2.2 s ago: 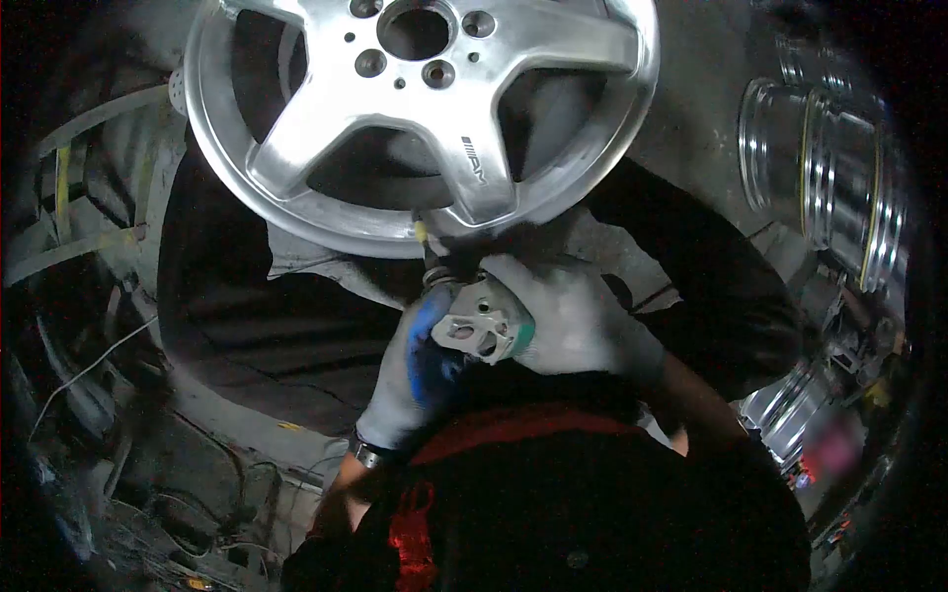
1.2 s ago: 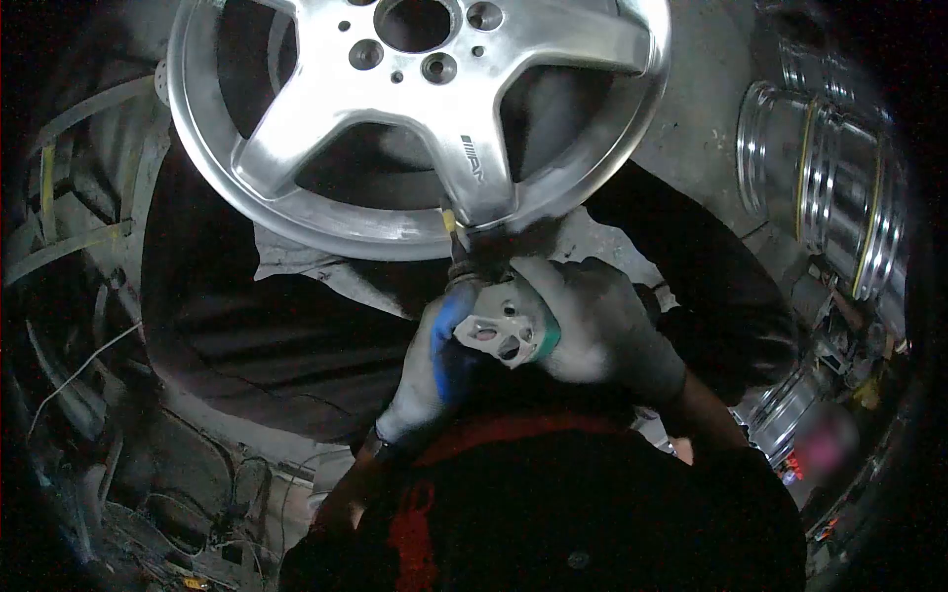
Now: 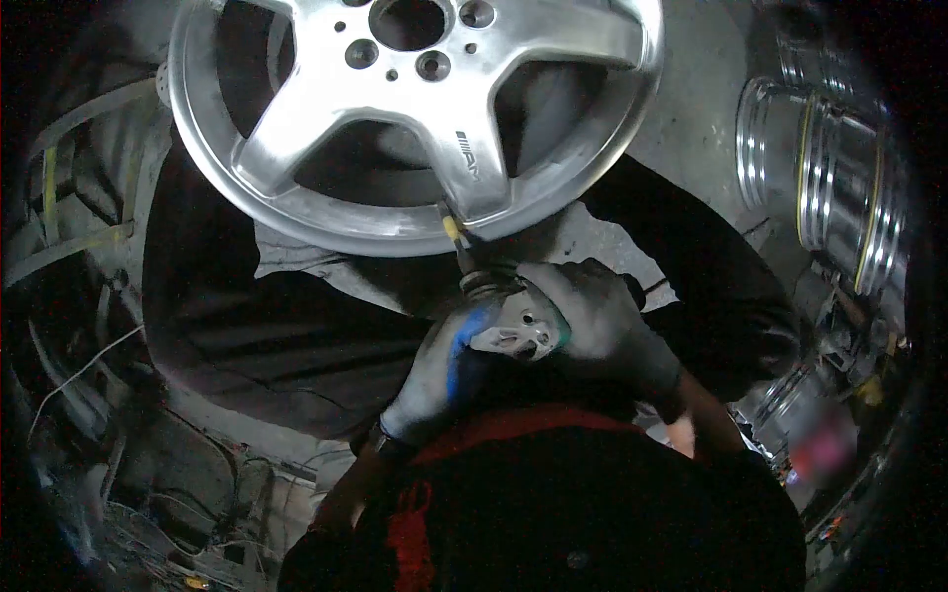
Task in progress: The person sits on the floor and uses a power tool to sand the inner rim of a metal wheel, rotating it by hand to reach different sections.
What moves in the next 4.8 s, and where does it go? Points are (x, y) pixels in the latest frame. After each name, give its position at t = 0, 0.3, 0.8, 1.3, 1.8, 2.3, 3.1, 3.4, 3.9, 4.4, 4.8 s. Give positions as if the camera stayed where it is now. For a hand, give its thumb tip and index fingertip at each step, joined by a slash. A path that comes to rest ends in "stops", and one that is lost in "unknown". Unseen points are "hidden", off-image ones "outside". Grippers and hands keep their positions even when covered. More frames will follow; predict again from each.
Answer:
green angle grinder with sanding tip: (551, 326) (554, 326) (546, 327) (543, 336) (535, 346) (537, 356) (517, 368) (524, 362) (523, 361) (507, 359) (505, 358)
left hand: (491, 336)/(494, 304) (494, 343)/(498, 302) (482, 350)/(483, 304) (488, 360)/(489, 317) (477, 365)/(476, 328) (470, 357)/(480, 328) (448, 362)/(463, 327) (464, 363)/(460, 330) (453, 365)/(463, 336) (434, 335)/(461, 313) (430, 331)/(466, 312)
right hand: (527, 320)/(524, 265) (527, 324)/(525, 267) (516, 323)/(513, 271) (519, 327)/(516, 281) (519, 339)/(507, 288) (537, 346)/(515, 298) (517, 358)/(499, 304) (525, 354)/(509, 306) (519, 350)/(507, 302) (510, 351)/(498, 297) (514, 354)/(495, 295)

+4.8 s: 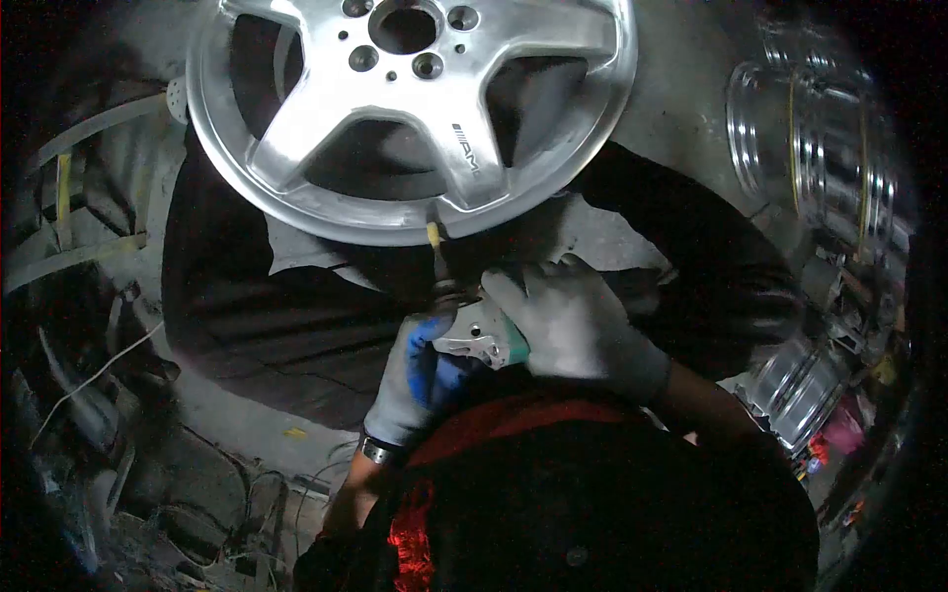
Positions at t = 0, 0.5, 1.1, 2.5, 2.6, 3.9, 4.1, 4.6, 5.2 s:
green angle grinder with sanding tip: (510, 334) (507, 331) (481, 328) (499, 305) (475, 304) (534, 288) (500, 301) (490, 311) (504, 328)
left hand: (435, 309)/(469, 292) (433, 305)/(467, 290) (412, 305)/(442, 284) (413, 269)/(448, 254) (394, 269)/(433, 253) (442, 257)/(481, 256) (428, 280)/(457, 273) (414, 289)/(451, 277) (435, 312)/(462, 292)
right hand: (519, 331)/(497, 273) (522, 325)/(496, 272) (504, 318)/(478, 271) (508, 286)/(493, 251) (490, 288)/(474, 254) (511, 290)/(504, 228) (491, 299)/(478, 231) (496, 294)/(464, 242) (507, 310)/(482, 263)

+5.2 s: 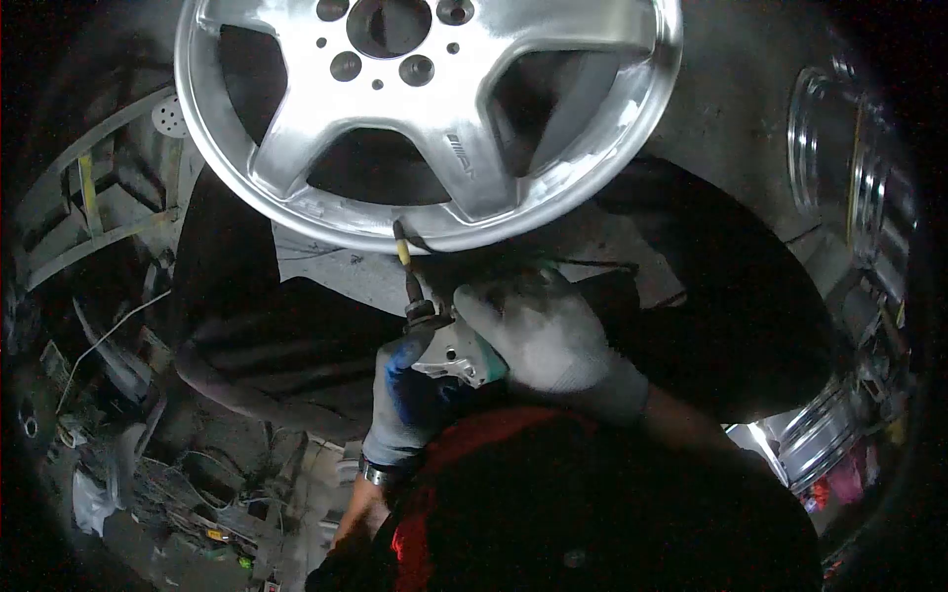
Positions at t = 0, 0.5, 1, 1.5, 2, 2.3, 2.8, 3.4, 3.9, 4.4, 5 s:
silver five-spoke AMG wheel: (393, 31) (393, 31) (393, 31) (393, 31) (393, 31) (393, 31) (393, 31) (385, 26) (392, 26) (399, 35) (418, 42)
green angle grinder with sanding tip: (489, 355) (489, 356) (482, 369) (557, 372) (645, 363) (689, 308) (706, 233) (686, 193) (668, 194) (685, 182) outside
left hand: (418, 338)/(453, 313) (415, 340)/(448, 319) (401, 353)/(438, 329) (528, 418)/(488, 329) (582, 399)/(546, 340) (456, 394)/(443, 342) (169, 92)/(164, 85) (181, 20)/(193, 25) outside outside (195, 122)/(210, 135)
right hand: (499, 333)/(477, 284) (489, 344)/(470, 303) (475, 352)/(455, 313) (530, 374)/(515, 377) (647, 393)/(653, 310) (720, 300)/(682, 251) (735, 224)/(702, 174) (719, 187)/(694, 152) (696, 190)/(669, 152) (711, 165)/(685, 135) outside

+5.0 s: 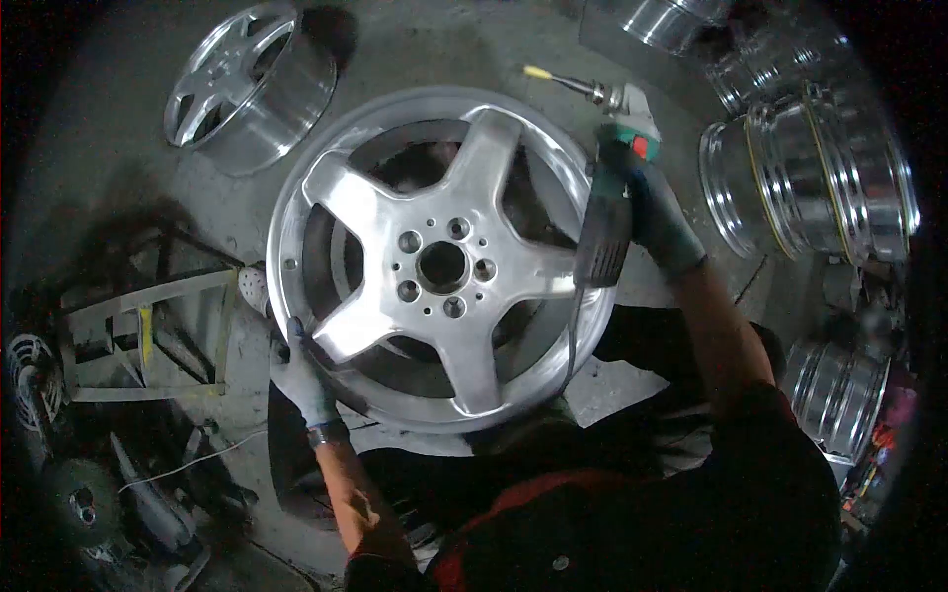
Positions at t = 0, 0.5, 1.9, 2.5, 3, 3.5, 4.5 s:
silver five-spoke AMG wheel: (443, 266) (440, 258) (437, 237) (443, 223) (444, 234) (445, 250) (445, 250)
green angle grinder with sanding tip: (615, 170) (585, 140) (722, 271) (705, 402) (685, 371) (658, 354) (643, 346)
left hand: (292, 317)/(302, 328) (311, 336)/(324, 344) (306, 309)/(279, 313) (314, 321)/(293, 316) (315, 327)/(286, 324) (639, 328)/(642, 312) (628, 317)/(636, 296)
right hand: (617, 149)/(598, 143) (579, 107)/(563, 105) (760, 247)/(718, 226) (751, 390)/(722, 356) (702, 353)/(714, 318) (668, 333)/(685, 308) (630, 344)/(668, 308)

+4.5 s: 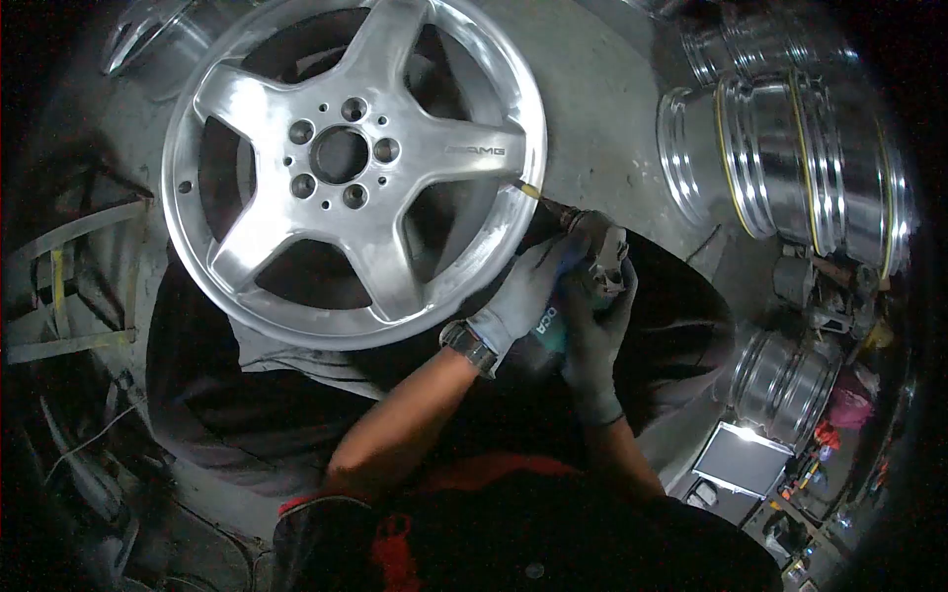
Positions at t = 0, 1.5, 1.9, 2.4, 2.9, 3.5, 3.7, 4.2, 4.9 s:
green angle grinder with sanding tip: (578, 289) (556, 287) (570, 288) (563, 287) (553, 282) (583, 271) (586, 262) (591, 257) (598, 259)
left hand: (560, 252)/(572, 230) (537, 264)/(539, 230) (557, 259)/(568, 237) (550, 260)/(560, 236) (540, 265)/(548, 229) (565, 203)/(590, 202) (573, 196)/(601, 202) (572, 186)/(609, 199) (594, 184)/(618, 190)
right hand: (561, 283)/(611, 247) (528, 282)/(587, 242) (547, 288)/(607, 252) (540, 290)/(604, 251) (532, 285)/(592, 244) (563, 268)/(615, 228) (576, 245)/(611, 209) (596, 226)/(609, 203) (604, 235)/(618, 213)

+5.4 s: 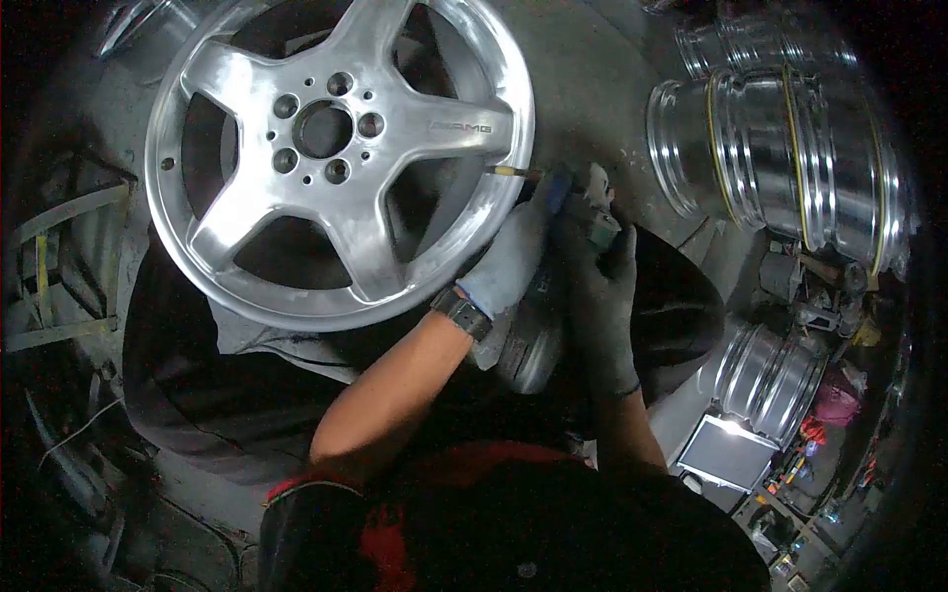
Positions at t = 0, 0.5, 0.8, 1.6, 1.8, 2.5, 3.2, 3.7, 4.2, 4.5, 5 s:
green angle grinder with sanding tip: (570, 244) (571, 237) (574, 239) (559, 237) (557, 243) (568, 243) (584, 230) (610, 224) (620, 224) (614, 225) (612, 234)
left hand: (553, 168)/(591, 173) (532, 155)/(569, 158) (548, 166)/(581, 172) (522, 166)/(555, 161) (527, 179)/(550, 172) (550, 169)/(578, 173) (575, 155)/(603, 157) (577, 147)/(610, 164) (591, 150)/(613, 174) (590, 154)/(617, 180) (589, 161)/(615, 189)
right hand: (564, 225)/(594, 196) (561, 220)/(599, 185) (565, 220)/(600, 188) (544, 219)/(590, 184) (540, 226)/(586, 191) (566, 221)/(595, 193) (581, 206)/(604, 178) (609, 185)/(614, 167) (625, 190)/(620, 174) (622, 195)/(621, 182) (617, 209)/(616, 193)

